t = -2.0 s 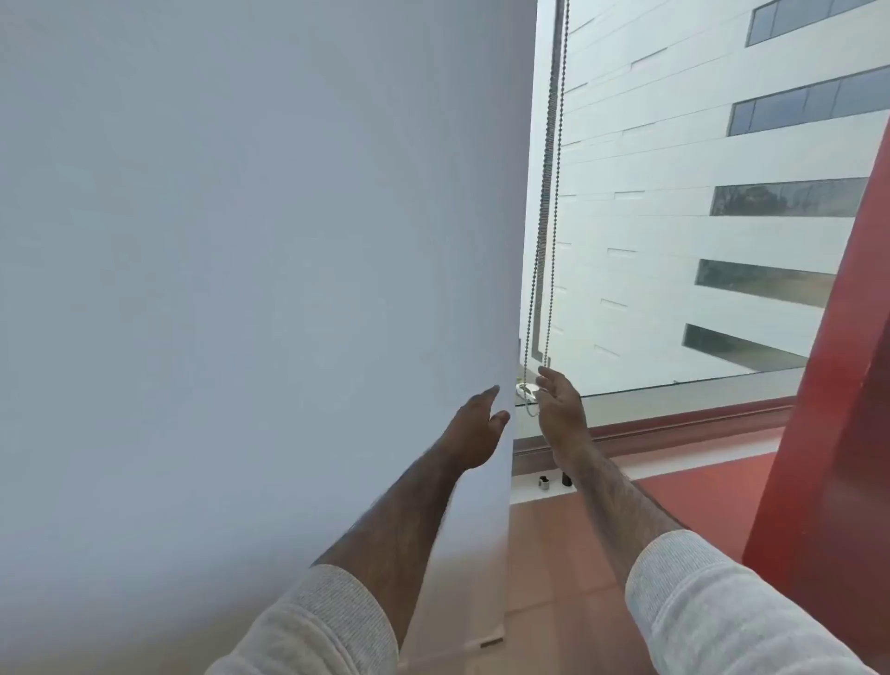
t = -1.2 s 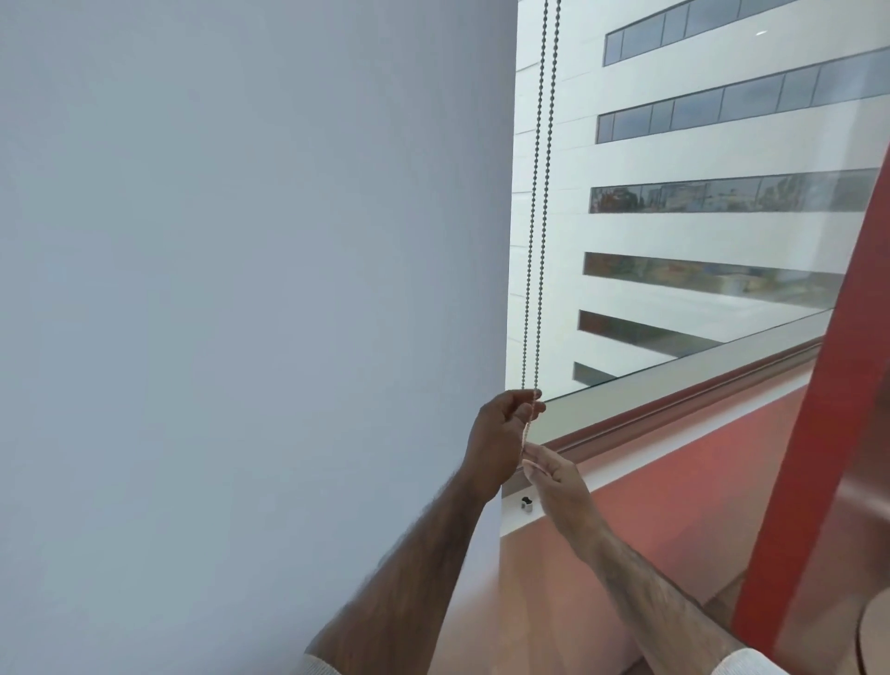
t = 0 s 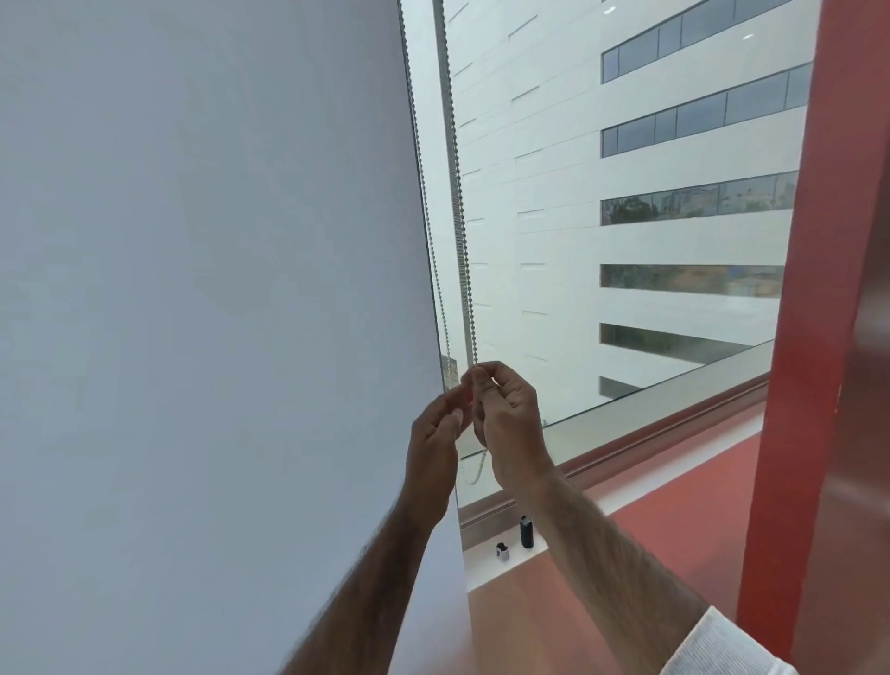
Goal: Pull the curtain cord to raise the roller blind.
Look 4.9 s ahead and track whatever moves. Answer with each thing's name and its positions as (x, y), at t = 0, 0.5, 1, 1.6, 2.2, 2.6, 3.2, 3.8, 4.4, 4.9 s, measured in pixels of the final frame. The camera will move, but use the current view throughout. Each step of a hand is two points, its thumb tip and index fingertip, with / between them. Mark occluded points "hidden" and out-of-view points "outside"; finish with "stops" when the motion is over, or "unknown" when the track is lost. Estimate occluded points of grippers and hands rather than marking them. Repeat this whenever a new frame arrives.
beaded blind cord loop: (469, 264) (455, 267) (440, 253) (438, 219) (467, 218) (459, 219) (438, 215) (461, 231) (455, 240) (447, 254)
grey roller blind: (216, 334) (217, 334) (217, 325) (209, 294) (200, 297) (201, 295) (198, 293) (189, 313) (205, 310) (209, 340)
left hand: (457, 415)/(479, 386) (453, 338)/(473, 323) (441, 327)/(466, 321) (448, 381)/(470, 394) (432, 307)/(454, 286) (455, 292)/(483, 278) (438, 315)/(465, 310) (453, 358)/(481, 369) (449, 297)/(477, 289) (450, 350)/(474, 356)
right hand: (478, 373)/(463, 384) (469, 396)/(450, 400) (460, 405)/(441, 412) (456, 296)/(431, 296) (475, 302)/(458, 307) (467, 378)/(448, 381) (486, 282)/(460, 298) (458, 278)/(445, 294) (464, 371)/(451, 395) (489, 322)/(464, 323)

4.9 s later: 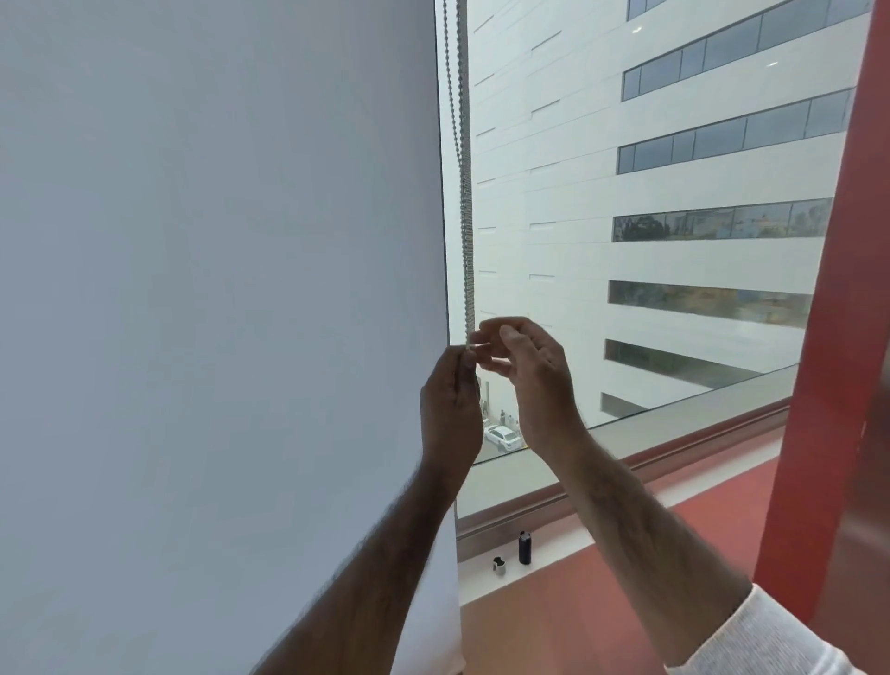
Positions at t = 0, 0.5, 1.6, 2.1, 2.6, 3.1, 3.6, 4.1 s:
beaded blind cord loop: (467, 264) (473, 279) (458, 271) (464, 272) (490, 268) (487, 254) (460, 258) (470, 253)
grey roller blind: (222, 334) (218, 348) (233, 325) (222, 329) (229, 318) (233, 295) (234, 294) (254, 290)
left hand: (464, 361)/(487, 369) (470, 408)/(483, 435) (456, 331)/(482, 321) (461, 414)/(488, 410) (455, 369)/(477, 348) (487, 311)/(512, 292) (457, 329)/(484, 323) (467, 389)/(483, 412)
right hand: (505, 335)/(479, 334) (468, 311)/(457, 324) (507, 392)/(488, 405) (475, 321)/(460, 320) (494, 336)/(476, 343) (491, 391)/(471, 393) (516, 310)/(487, 313) (469, 300)/(449, 301)

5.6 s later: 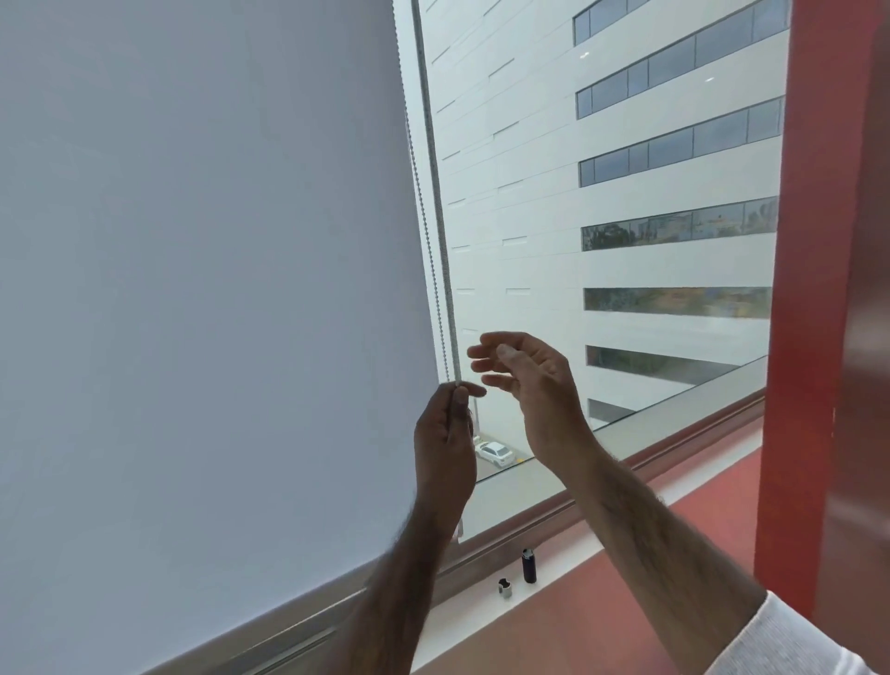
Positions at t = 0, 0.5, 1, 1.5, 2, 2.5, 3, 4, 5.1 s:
beaded blind cord loop: (446, 264) (467, 261) (467, 261) (438, 281) (448, 282) (460, 299) (445, 320) (461, 310) (462, 290)
grey roller blind: (214, 306) (203, 298) (207, 279) (215, 298) (206, 276) (211, 258) (233, 269) (223, 215) (185, 183)
left hand: (455, 394)/(482, 400) (477, 415)/(497, 446) (464, 353)/(489, 338) (443, 377)/(467, 378) (470, 437)/(484, 462) (462, 376)/(481, 358) (453, 379)/(479, 386) (454, 362)/(475, 344) (458, 433)/(481, 438)
right hand: (501, 351)/(478, 348) (472, 339)/(457, 358) (477, 426)/(464, 442) (490, 397)/(474, 394) (458, 360)/(443, 374) (473, 437)/(464, 458) (489, 404)/(473, 413) (468, 430)/(458, 447) (463, 350)/(444, 368)

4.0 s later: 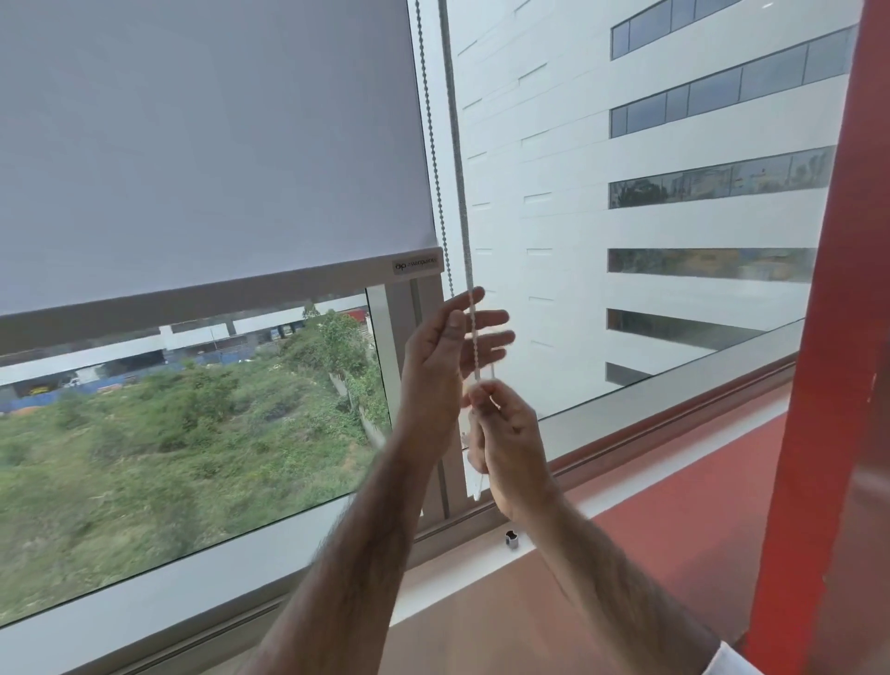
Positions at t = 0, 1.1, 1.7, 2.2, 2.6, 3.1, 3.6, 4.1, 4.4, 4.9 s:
beaded blind cord loop: (469, 264) (469, 242) (465, 236) (463, 224) (468, 225) (464, 229) (440, 224) (466, 219) (465, 228) (465, 214)
grey roller blind: (211, 157) (166, 120) (196, 66) (196, 20) (169, 3) outside outside outside hidden hidden
left hand: (460, 319)/(483, 301) (463, 393)/(487, 399) (472, 309)/(500, 298) (476, 378)/(499, 390) (470, 391)/(493, 425) (468, 299)/(498, 293) (453, 350)/(479, 361) (475, 394)/(498, 411) (463, 334)/(485, 311) (469, 311)/(498, 311)
right hand: (473, 390)/(463, 407) (469, 307)/(449, 325) (479, 392)/(473, 419) (483, 302)/(458, 312) (475, 308)/(464, 329) (473, 379)/(465, 405) (493, 319)/(468, 330) (471, 312)/(457, 333) (477, 381)/(468, 408) (506, 367)/(485, 382)

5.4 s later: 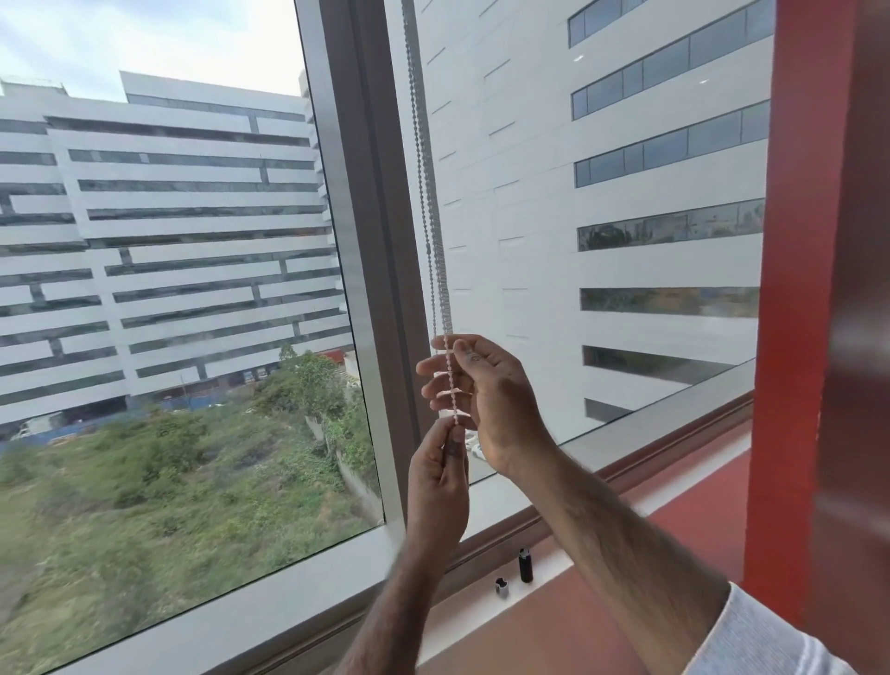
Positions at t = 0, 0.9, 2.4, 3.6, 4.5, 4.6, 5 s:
beaded blind cord loop: (442, 271) (447, 265) (448, 272) (451, 274) (424, 282) (435, 281) (458, 300)
left hand: (460, 427)/(484, 432) (458, 350)/(481, 339) (451, 338)/(478, 332) (436, 346)/(458, 337) (443, 432)/(460, 450) (450, 428)/(463, 454) (437, 351)/(460, 335)
right hand: (455, 348)/(430, 351) (459, 425)/(452, 455) (463, 414)/(462, 445) (460, 399)/(450, 422) (428, 344)/(403, 354) (437, 339)/(420, 354) (466, 406)/(460, 434)

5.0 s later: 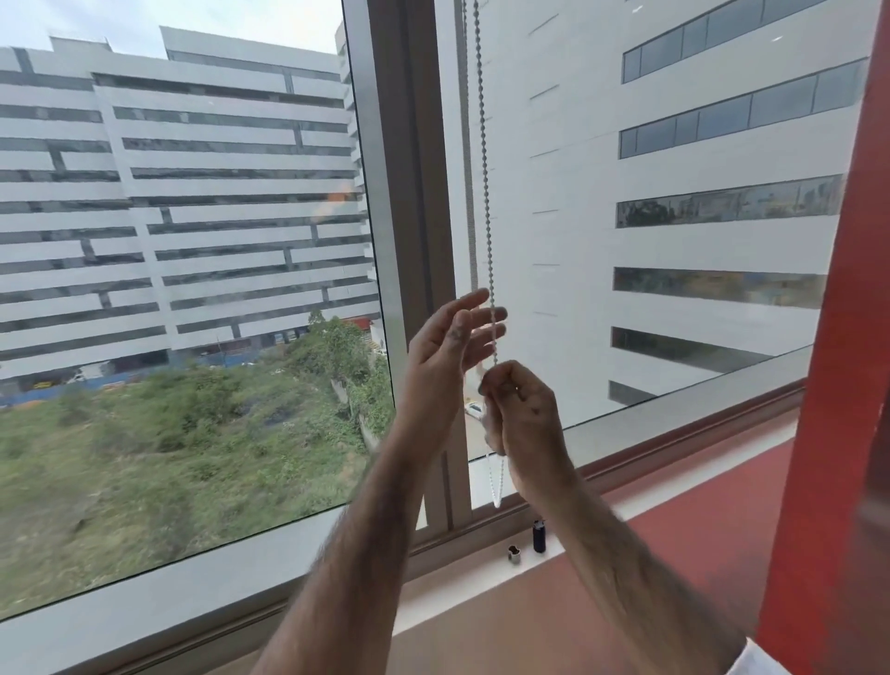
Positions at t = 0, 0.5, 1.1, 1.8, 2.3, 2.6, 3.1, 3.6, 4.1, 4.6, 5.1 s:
beaded blind cord loop: (491, 264) (481, 242) (494, 224) (506, 227) (479, 238) (489, 236) (499, 242) (484, 233) (484, 234) (496, 236) (457, 224)
left hand: (466, 316)/(491, 301) (481, 306)/(507, 311) (496, 375)/(505, 402) (505, 315)/(535, 303) (481, 326)/(507, 341) (496, 381)/(513, 401) (466, 351)/(496, 348) (487, 314)/(513, 311) (489, 391)/(506, 411) (475, 328)/(493, 309) (461, 312)/(488, 324)
right hand: (493, 374)/(485, 402) (506, 367)/(490, 375) (495, 285)/(474, 299) (511, 387)/(501, 406) (540, 338)/(514, 343) (496, 293)/(466, 299) (502, 340)/(488, 360) (496, 388)/(488, 410) (482, 303)/(458, 313) (493, 367)/(480, 389) (513, 356)/(491, 376)

